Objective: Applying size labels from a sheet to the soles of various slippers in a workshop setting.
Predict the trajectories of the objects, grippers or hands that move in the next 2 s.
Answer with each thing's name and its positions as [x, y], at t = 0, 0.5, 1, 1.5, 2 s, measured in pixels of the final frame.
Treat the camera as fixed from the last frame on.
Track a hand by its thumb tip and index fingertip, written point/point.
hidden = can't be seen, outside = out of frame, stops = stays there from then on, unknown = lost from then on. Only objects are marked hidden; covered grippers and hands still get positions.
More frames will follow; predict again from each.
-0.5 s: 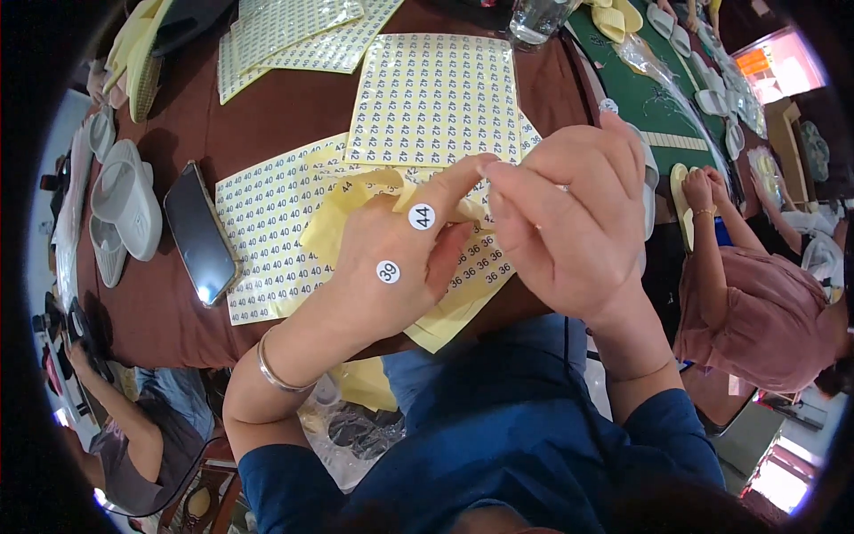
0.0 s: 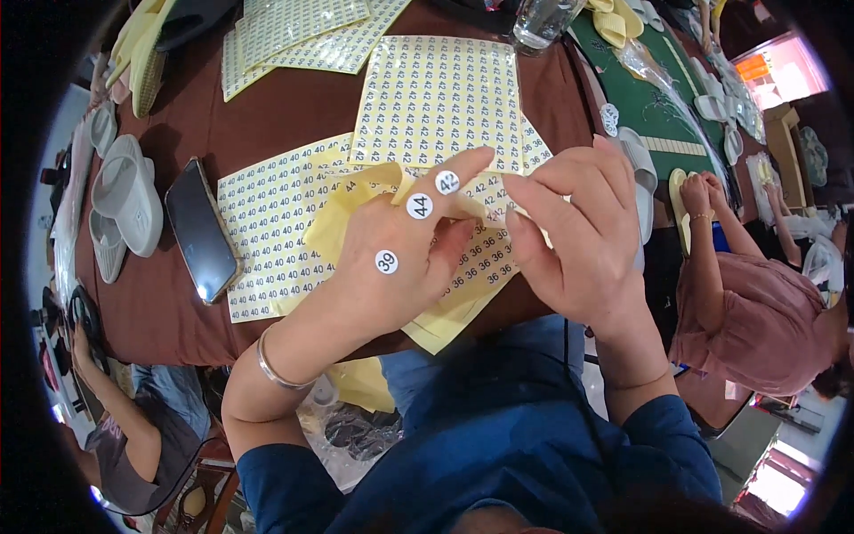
curled yellow sheet of size 42 labels: [376, 187] [440, 197] [395, 196] [445, 207] [391, 206]
round white size 42 sticker: [447, 182] [420, 167] [439, 194] [423, 179] [445, 206]
left hand: [460, 224]/[489, 150] [465, 222]/[472, 153] [468, 227]/[488, 155] [462, 227]/[477, 159] [456, 229]/[494, 166]
right hand: [517, 217]/[513, 186] [514, 242]/[514, 225] [498, 254]/[499, 236] [493, 243]/[499, 227] [492, 249]/[495, 231]

